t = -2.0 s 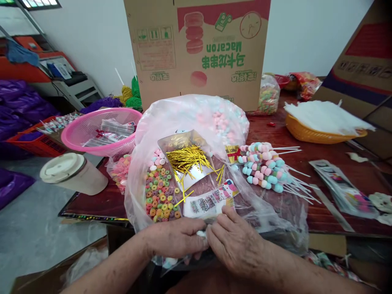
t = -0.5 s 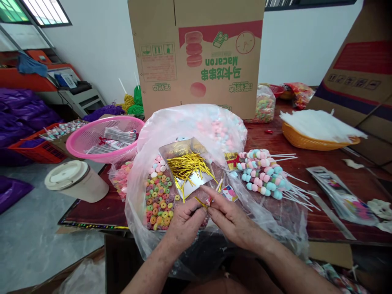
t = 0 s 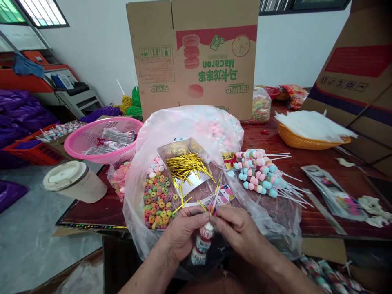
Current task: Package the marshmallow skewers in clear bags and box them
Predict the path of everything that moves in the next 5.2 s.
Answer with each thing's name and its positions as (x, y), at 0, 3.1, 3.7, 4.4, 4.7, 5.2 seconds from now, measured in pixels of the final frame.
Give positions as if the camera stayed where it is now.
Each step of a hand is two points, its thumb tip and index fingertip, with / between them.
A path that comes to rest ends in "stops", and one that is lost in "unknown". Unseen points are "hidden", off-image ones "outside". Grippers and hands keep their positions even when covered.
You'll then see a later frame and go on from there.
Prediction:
clear printed candy bag: (217, 198) (219, 210) (223, 196) (214, 189) (207, 191) (214, 198)
marshmallow skewer: hidden hidden hidden (256, 154) (259, 170) (250, 202)
left hand: (211, 217)/(210, 220) (210, 199)/(209, 202) (220, 197)/(219, 203) (207, 192)/(209, 197) (199, 193)/(204, 194) (208, 196)/(211, 198)

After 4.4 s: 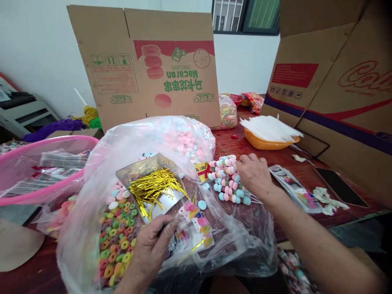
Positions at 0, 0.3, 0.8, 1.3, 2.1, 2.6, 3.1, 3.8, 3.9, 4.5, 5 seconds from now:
clear printed candy bag: (183, 220) (174, 226) (181, 235) (162, 208) (168, 213) (176, 230) (172, 226) (167, 229) (168, 230) (163, 225) (170, 225)
marshmallow skewer: (227, 167) (231, 184) (223, 228) (204, 223) (179, 223) (178, 231) (177, 229) (173, 235) (174, 235) (169, 231) (178, 230)
left hand: (176, 225)/(179, 230) (165, 231)/(172, 229) (175, 233)/(180, 233) (157, 207)/(154, 195) (193, 217)/(198, 220) (175, 204)/(179, 215) (166, 207)/(183, 221) (152, 202)/(166, 214) (153, 203)/(168, 214) (137, 206)/(162, 216) (151, 206)/(171, 211)
right hand: (237, 170)/(234, 177) (249, 190)/(244, 190) (262, 235)/(247, 231) (233, 247)/(226, 254) (197, 248)/(193, 260) (198, 254)/(195, 266) (200, 250)/(202, 272) (212, 263)/(203, 262) (214, 260)/(205, 259) (203, 272)/(198, 287) (217, 250)/(209, 255)

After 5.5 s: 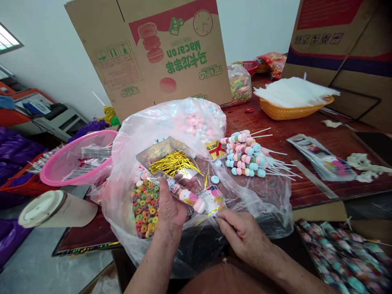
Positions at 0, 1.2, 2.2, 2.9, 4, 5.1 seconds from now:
clear printed candy bag: (183, 194) (198, 181) (198, 185) (195, 184) (193, 192) (196, 184)
marshmallow skewer: (187, 197) (199, 182) (200, 186) (195, 184) (193, 192) (196, 184)
left hand: (162, 174)/(181, 176) (203, 186)/(210, 191) (201, 197)/(206, 194) (200, 202)/(203, 203) (187, 173)/(196, 182) (205, 202)/(206, 204)
right hand: (219, 219)/(216, 229) (220, 204)/(216, 209) (223, 211)/(219, 217) (222, 211)/(216, 212) (208, 216)/(195, 202) (219, 214)/(212, 193)

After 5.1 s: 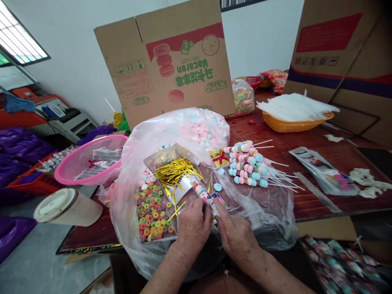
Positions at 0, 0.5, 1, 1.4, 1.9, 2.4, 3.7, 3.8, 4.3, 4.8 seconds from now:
clear printed candy bag: (200, 189) (198, 189) (201, 180) (210, 198) (196, 232) (206, 263) (202, 205) (202, 201) (180, 226) (173, 232)
marshmallow skewer: (200, 189) (198, 189) (201, 180) (210, 198) (196, 232) (206, 263) (202, 205) (202, 201) (180, 226) (173, 232)
left hand: (208, 208)/(209, 210) (204, 205)/(208, 199) (214, 208)/(221, 208) (211, 210)/(212, 191) (205, 195)/(209, 206) (219, 228)/(220, 233) (208, 207)/(211, 208) (205, 200)/(207, 207) (185, 199)/(183, 204) (179, 205)/(179, 209)
right hand: (221, 219)/(215, 198) (219, 218)/(213, 196) (223, 208)/(216, 183) (224, 204)/(216, 208) (217, 201)/(215, 198) (213, 215)/(211, 225) (248, 171)/(248, 179) (257, 163)/(256, 168) (218, 180)/(218, 183) (207, 178)/(208, 182)

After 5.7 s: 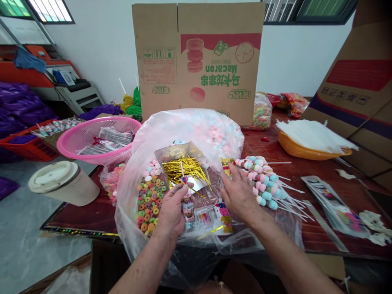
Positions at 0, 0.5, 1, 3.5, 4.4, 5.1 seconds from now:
clear printed candy bag: (188, 207) (198, 216) (198, 230) hidden hidden hidden
marshmallow skewer: (188, 207) (198, 216) (198, 230) hidden hidden hidden
gold twist tie: hidden (200, 195) (200, 205) hidden hidden hidden
clear printed candy bag: (209, 219) hidden hidden (212, 215) (215, 206) (218, 210)
left hand: (190, 187)/(187, 186) (203, 200)/(205, 202) (206, 210)/(205, 220) (215, 216)/(210, 207) (220, 210)/(220, 208) (225, 209)/(226, 212)
right hand: (221, 187)/(216, 178) (204, 204)/(212, 220) (203, 213)/(209, 220) outside (229, 206)/(227, 210) (233, 206)/(236, 220)

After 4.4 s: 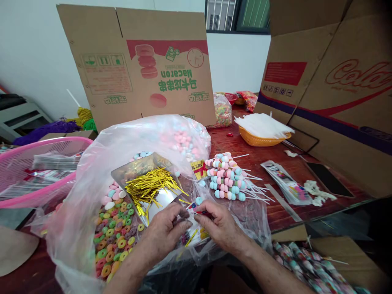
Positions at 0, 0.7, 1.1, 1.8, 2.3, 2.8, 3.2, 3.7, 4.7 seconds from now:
clear printed candy bag: (190, 216) (193, 217) (187, 213) (178, 223) (182, 228) (182, 235) (197, 232) (160, 224) (173, 208)
marshmallow skewer: hidden (218, 161) (217, 161) (215, 208) (218, 228) (204, 238) (202, 233) (167, 237) (171, 213)
left hand: (189, 223)/(190, 220) (193, 221)/(196, 222) (177, 213)/(181, 217) (169, 221)/(175, 220) (178, 221)/(183, 220) (199, 251)/(190, 240) (215, 237)/(212, 209) (159, 192)/(165, 197) (180, 210)/(200, 217)
right hand: (196, 217)/(195, 222) (200, 216)/(206, 229) (230, 166)/(229, 172) (258, 209)/(245, 206) (261, 224)/(246, 220) (244, 236)/(232, 239) (213, 235)/(213, 249) (194, 258)/(198, 281) (188, 251)/(183, 265)

